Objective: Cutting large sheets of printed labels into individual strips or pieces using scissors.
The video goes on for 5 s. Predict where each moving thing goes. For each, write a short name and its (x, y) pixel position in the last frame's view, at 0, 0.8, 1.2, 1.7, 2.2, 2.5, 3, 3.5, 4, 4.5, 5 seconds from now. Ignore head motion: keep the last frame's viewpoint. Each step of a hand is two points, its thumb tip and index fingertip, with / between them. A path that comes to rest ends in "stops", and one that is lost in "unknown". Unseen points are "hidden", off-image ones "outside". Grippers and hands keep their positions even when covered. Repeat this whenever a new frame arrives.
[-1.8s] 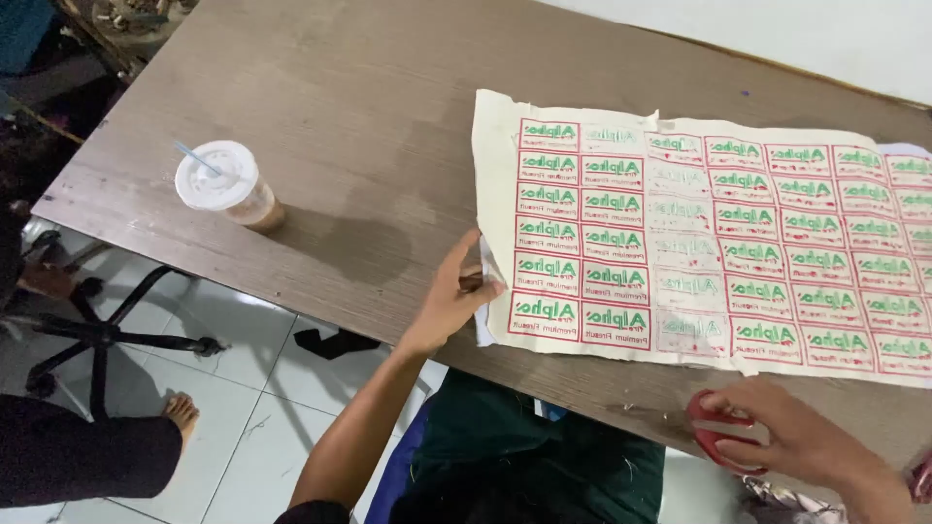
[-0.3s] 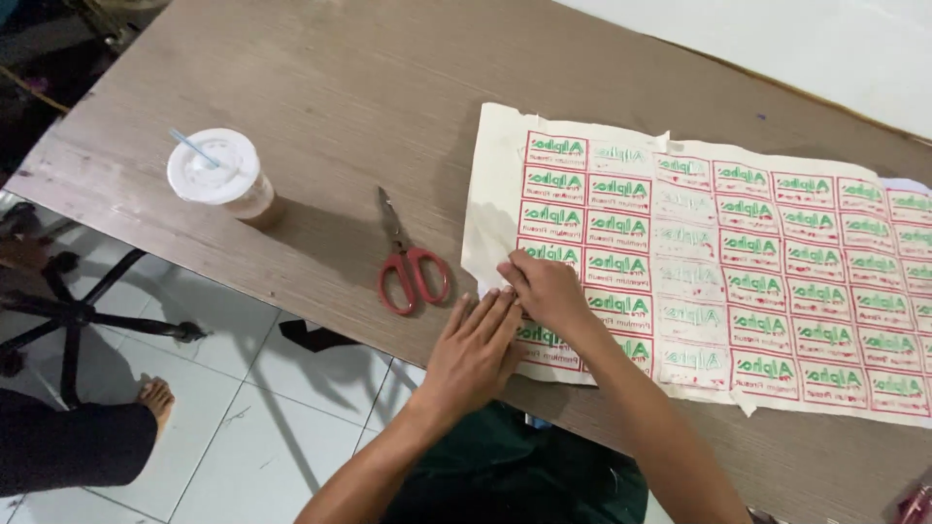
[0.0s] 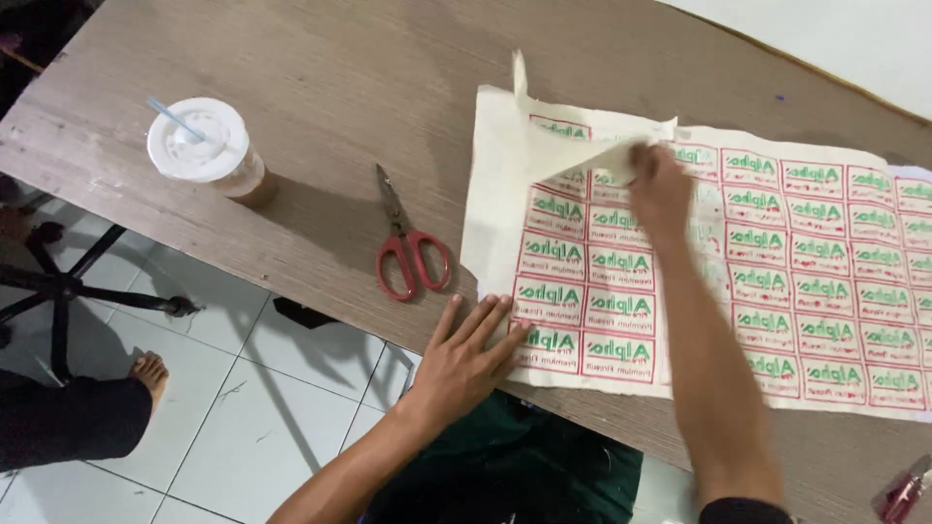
torn cream backing strip with notched end: (575, 150) (533, 97) (730, 68) (844, 101) stops
torn cream backing strip with pointed end: hidden hidden hidden (475, 214) (619, 106) (556, 130) (700, 110) (853, 193) stops
left hand: (525, 357)/(527, 325) (562, 297)/(548, 238) (564, 295)/(549, 245) (555, 403)/(539, 345) (554, 428)/(537, 350) (544, 279)/(546, 235) (572, 215)/(536, 171) (574, 155)/(576, 119) (595, 166)/(574, 114) (601, 175)/(567, 109) (623, 176)/(575, 107)
right hand: (640, 155)/(630, 167) (547, 123)/(558, 116) (694, 85)/(805, 24) (466, 267)/(494, 261) (737, 74)/(736, 86) (560, 144)/(606, 85) (690, 126)/(689, 138) (638, 126)/(647, 98) (617, 136)/(619, 127) (607, 132)/(603, 128) (639, 148)/(630, 150)

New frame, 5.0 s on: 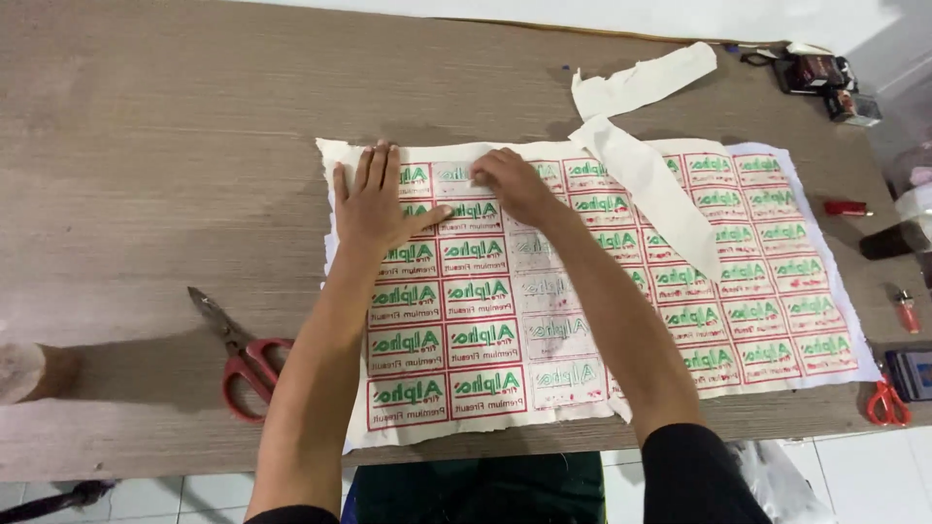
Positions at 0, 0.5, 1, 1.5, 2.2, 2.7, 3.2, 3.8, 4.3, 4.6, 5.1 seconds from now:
large red-handled scissors: (240, 354) (240, 354) (240, 354) (240, 354) (240, 354) (240, 354) (277, 402) outside outside outside outside
torn cream backing strip with pointed end: (651, 189) (651, 189) (672, 106) (761, 182) stops
small crumpled backing scrap: hidden (627, 248) (650, 244) (701, 169) (687, 241) stops
left hand: (451, 210)/(396, 150) (461, 206)/(406, 148) (530, 212)/(504, 168) (550, 223)/(507, 170) (594, 354)/(598, 313) (481, 404)/(448, 400) (346, 416)/(313, 403) outside/(538, 494) outside/(628, 513) outside (548, 420)/(512, 353)
right hand: (476, 175)/(470, 178) (624, 267)/(640, 266) (661, 134)/(657, 111) (687, 204)/(695, 179) (622, 395)/(620, 386) (623, 406)/(625, 341) (618, 411)/(625, 346) outside outside outside outside

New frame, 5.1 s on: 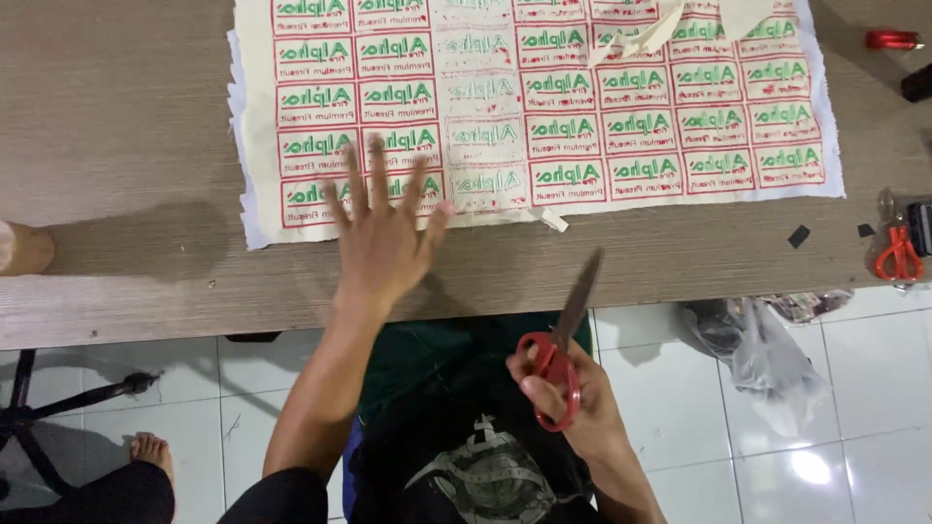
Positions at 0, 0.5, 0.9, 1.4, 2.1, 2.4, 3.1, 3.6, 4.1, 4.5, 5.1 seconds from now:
large red-handled scissors: (561, 346) (473, 294) (465, 323) (454, 292) (457, 290) (452, 271) (451, 260) (448, 264) (451, 262) (453, 262) (451, 251)
large sheet of printed labels: (532, 80) (523, 88) (505, 84) (501, 99) (497, 91) (497, 94) (495, 91) (514, 112) (507, 108) (510, 110) (512, 113)
left hand: (446, 205)/(422, 149) (417, 234)/(417, 176) (425, 244)/(433, 189) (417, 210)/(428, 193) (414, 207)/(422, 192) (416, 208)/(423, 193) (413, 207)/(423, 189) (398, 216)/(444, 241) (440, 213)/(420, 238) (436, 197)/(450, 213) (430, 183)/(460, 217)
right hand: (527, 383)/(531, 360) (463, 315)/(461, 327) (459, 326)/(451, 352) (444, 293)/(438, 329) (440, 297)/(448, 326) (436, 279)/(447, 313) (434, 277)/(449, 312) (441, 281)/(436, 299) (438, 281)/(444, 315) (438, 282)/(454, 320) (442, 273)/(453, 309)

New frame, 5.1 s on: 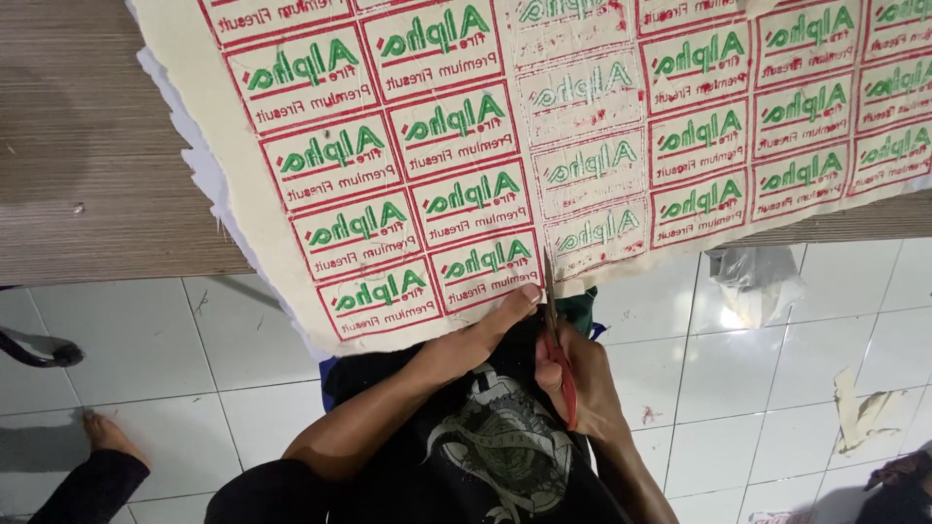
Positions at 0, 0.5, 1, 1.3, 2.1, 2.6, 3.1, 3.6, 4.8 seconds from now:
large red-handled scissors: (555, 335) (556, 331) (564, 348) (707, 426) (715, 107) (704, 111) stops
large sheet of printed labels: (604, 96) (606, 100) (603, 78) (597, 63) (625, 54) (608, 49) stops
left hand: (533, 284)/(545, 265) (536, 291)/(546, 255) (529, 303)/(535, 287) (511, 303)/(508, 279) (429, 10)/outside outside outside outside outside
right hand: (546, 361)/(545, 362) (552, 361)/(540, 359) (549, 368)/(556, 363) (653, 425)/(671, 397) (701, 150)/(744, 122) outside (486, 170)/(494, 173) outside (494, 44)/(497, 64)

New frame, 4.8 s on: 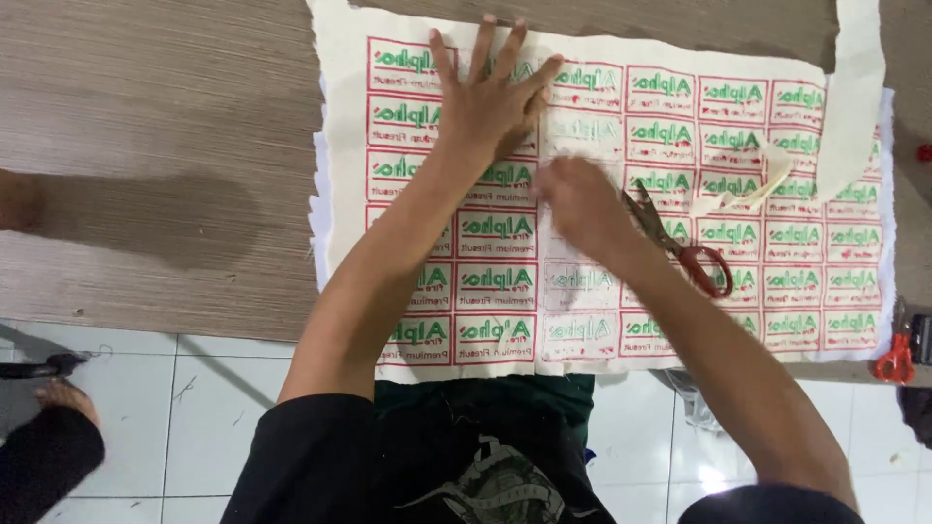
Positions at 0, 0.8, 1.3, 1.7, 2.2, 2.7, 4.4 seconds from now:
thin backing sliver: hidden (541, 234) (536, 363) (577, 366) (577, 406) (537, 478) hidden
left hand: (553, 96)/(561, 56) (563, 162)/(556, 104) unknown
right hand: (540, 193)/(538, 204) (540, 226)/(543, 226) (537, 401)/(542, 397) (573, 314)/(570, 294) (542, 308)/(540, 306) (547, 437)/(567, 436) (544, 366)/(547, 356)

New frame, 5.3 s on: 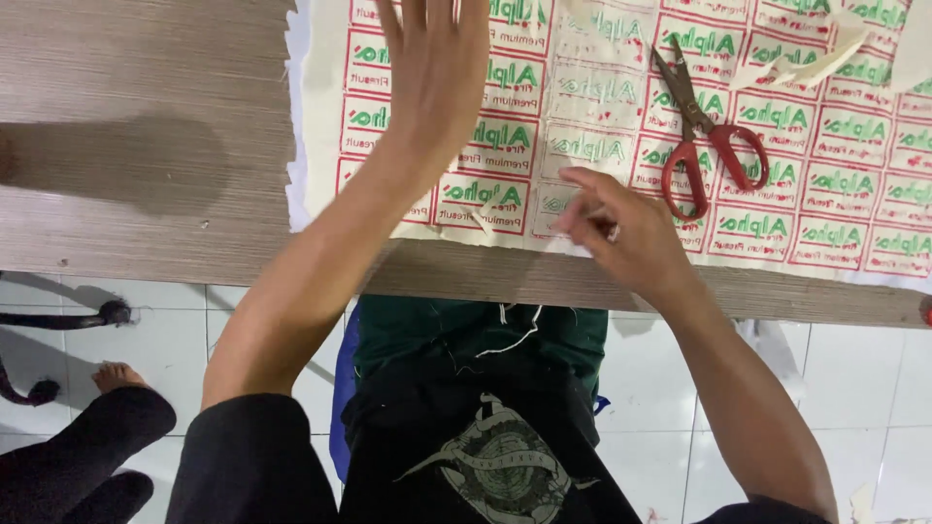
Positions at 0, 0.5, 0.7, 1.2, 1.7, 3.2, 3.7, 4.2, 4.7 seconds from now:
thin backing sliver: (515, 54) outside outside outside outside outside outside outside outside
left hand: (419, 71)/outside (544, 234)/(495, 103) (544, 230)/(495, 101) (539, 231)/(491, 100) (540, 235)/(500, 105) (538, 241)/(495, 101) (537, 239)/(497, 104) (534, 244)/(500, 105) (535, 218)/(506, 117)
right hand: (557, 224)/(561, 171) (557, 167)/(555, 194) (550, 150)/(547, 162) (534, 171)/(531, 149) (542, 148)/(554, 162) (566, 39)/(561, 26) (536, 101)/(541, 68) (553, 176)/(561, 155) outside

